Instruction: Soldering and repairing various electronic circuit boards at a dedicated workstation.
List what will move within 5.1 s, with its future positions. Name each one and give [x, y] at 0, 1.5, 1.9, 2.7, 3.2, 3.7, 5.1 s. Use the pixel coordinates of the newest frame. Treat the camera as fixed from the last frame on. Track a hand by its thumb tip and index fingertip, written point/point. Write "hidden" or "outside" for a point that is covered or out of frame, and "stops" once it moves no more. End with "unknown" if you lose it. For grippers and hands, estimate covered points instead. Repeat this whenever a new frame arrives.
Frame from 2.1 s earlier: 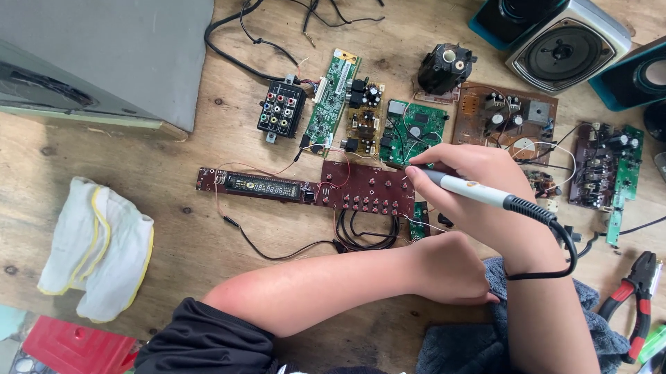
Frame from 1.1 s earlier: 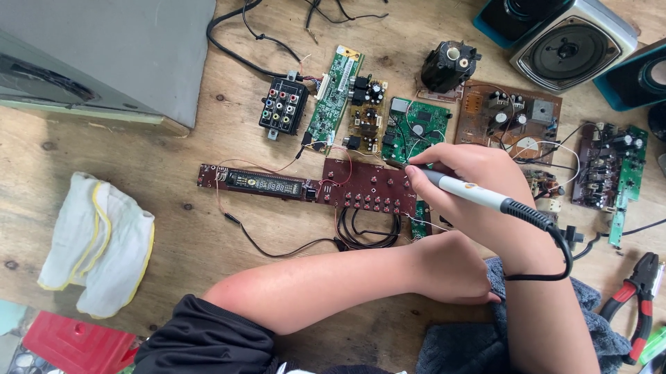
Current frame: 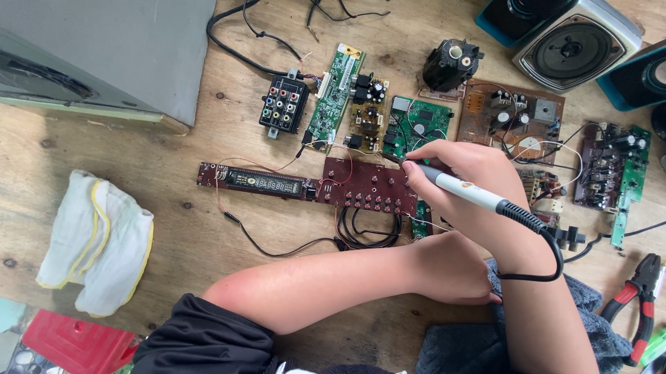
white and gray soldering iron: [459, 189] [457, 190] [456, 191] [456, 192] [458, 190] [473, 188] [507, 183]
right hand: [410, 167]/[409, 166] [409, 170]/[407, 169] [407, 170]/[407, 168] [407, 171]/[406, 167] [408, 168]/[409, 164] [417, 168]/[417, 169] [450, 164]/[451, 172]

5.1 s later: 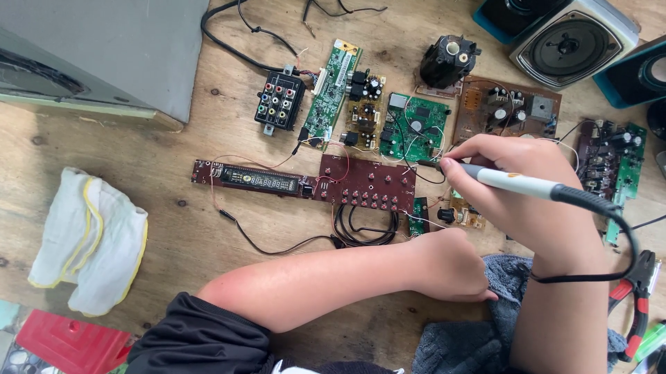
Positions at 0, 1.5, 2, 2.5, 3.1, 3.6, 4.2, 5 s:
white and gray soldering iron: [504, 181] [496, 224] [494, 226] [491, 235] [519, 250] [579, 221] [536, 189] [536, 181]
left hand: [492, 298]/[451, 279] [491, 299]/[451, 279] [484, 288]/[455, 273] [482, 281]/[465, 270] [494, 295]/[470, 283] [492, 300]/[457, 285] stops
right hand: [447, 162]/[448, 171] [436, 216]/[441, 216] [435, 219]/[439, 219] [435, 228]/[437, 223] [457, 239]/[469, 235] [508, 197]/[514, 197] [489, 176]/[495, 183] [490, 174]/[496, 179]

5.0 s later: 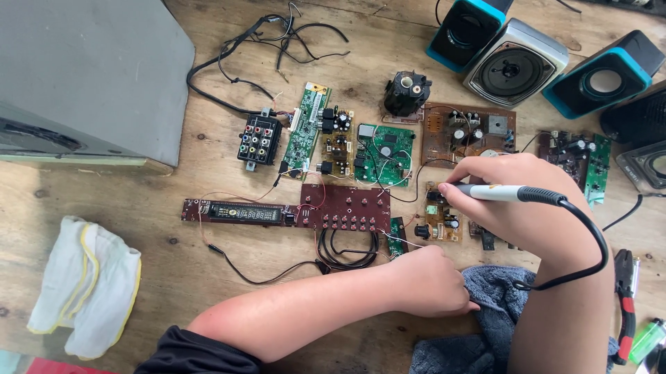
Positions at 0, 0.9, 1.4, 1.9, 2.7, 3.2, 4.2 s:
white and gray soldering iron: [487, 192] [464, 232] [468, 233] [467, 234] [465, 234] [465, 235] [459, 204]
right hand: [446, 189]/[454, 194] [421, 233]/[427, 235] [424, 235]/[434, 237] [421, 237]/[432, 234] [420, 235]/[425, 232] [420, 236]/[423, 234] [407, 200]/[410, 197]

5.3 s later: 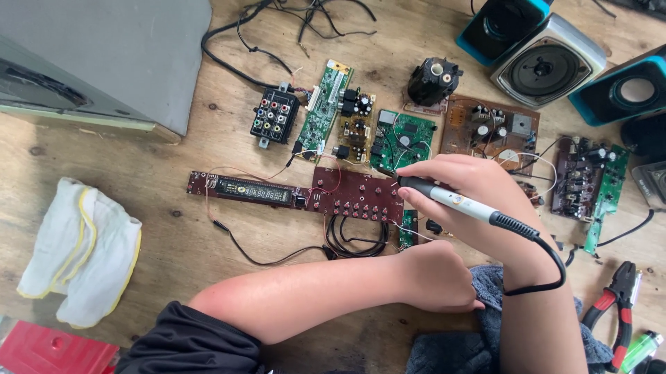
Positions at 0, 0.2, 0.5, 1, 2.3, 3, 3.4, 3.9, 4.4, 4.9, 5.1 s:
white and gray soldering iron: [454, 202] [452, 203] [454, 204] [458, 207] [395, 216] [445, 238] [443, 216] [438, 214] stops
left hand: [481, 307]/[442, 289] [481, 308]/[443, 289] [481, 306]/[442, 291] [482, 306]/[442, 291] [480, 297]/[473, 285] [412, 221]/[410, 220] [388, 213]/[387, 212] [390, 218]/[388, 218] [390, 220]/[387, 221] [469, 278]/[458, 277] [477, 285]/[464, 284]
right hand: [404, 195]/[398, 180] [403, 195]/[396, 179] [406, 189]/[410, 173] [407, 189]/[413, 180] [364, 208]/[355, 191] [439, 213]/[409, 201] [430, 184]/[412, 195] [421, 180]/[410, 195] stops

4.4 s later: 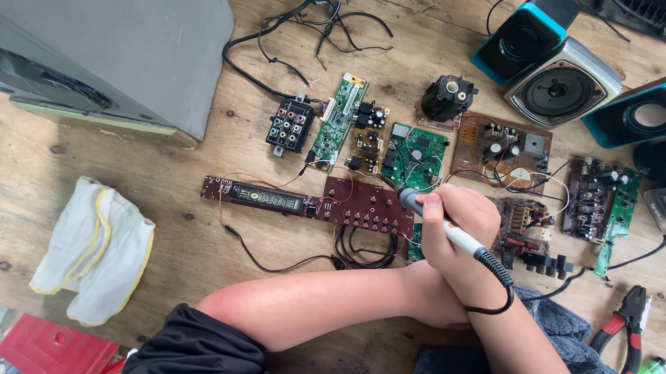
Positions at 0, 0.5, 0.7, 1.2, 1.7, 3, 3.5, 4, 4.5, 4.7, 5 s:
white and gray soldering iron: [447, 230] [446, 230] [446, 230] [503, 193] [494, 175] [606, 184] [626, 163] stops
left hand: [395, 231]/[391, 232] [474, 296]/[463, 294] [482, 304]/[469, 302] [478, 318]/[454, 308] [481, 319]/[450, 306] [486, 324]/[448, 308] stops
right hand: [435, 198]/[420, 211] [434, 196]/[419, 211] [433, 196]/[419, 211] [508, 161]/[475, 167] [492, 147]/[474, 149] [610, 154]/[561, 162] [625, 131]/[589, 171] [615, 131]/[603, 182] [624, 134]/[616, 184] [619, 136]/[616, 185] [617, 134]/[613, 185]

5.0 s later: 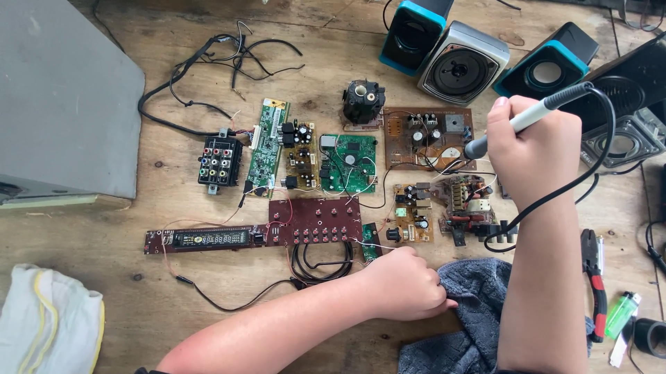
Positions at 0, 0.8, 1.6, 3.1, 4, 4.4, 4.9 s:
white and gray soldering iron: [516, 124] [475, 136] [479, 133] [556, 116] [533, 116] [530, 117] outside
right hand: [503, 101]/[513, 147] [459, 109]/[471, 149] [468, 103]/[484, 149] [559, 80]/[548, 122] [531, 85]/[532, 129] [530, 84]/[530, 129] outside

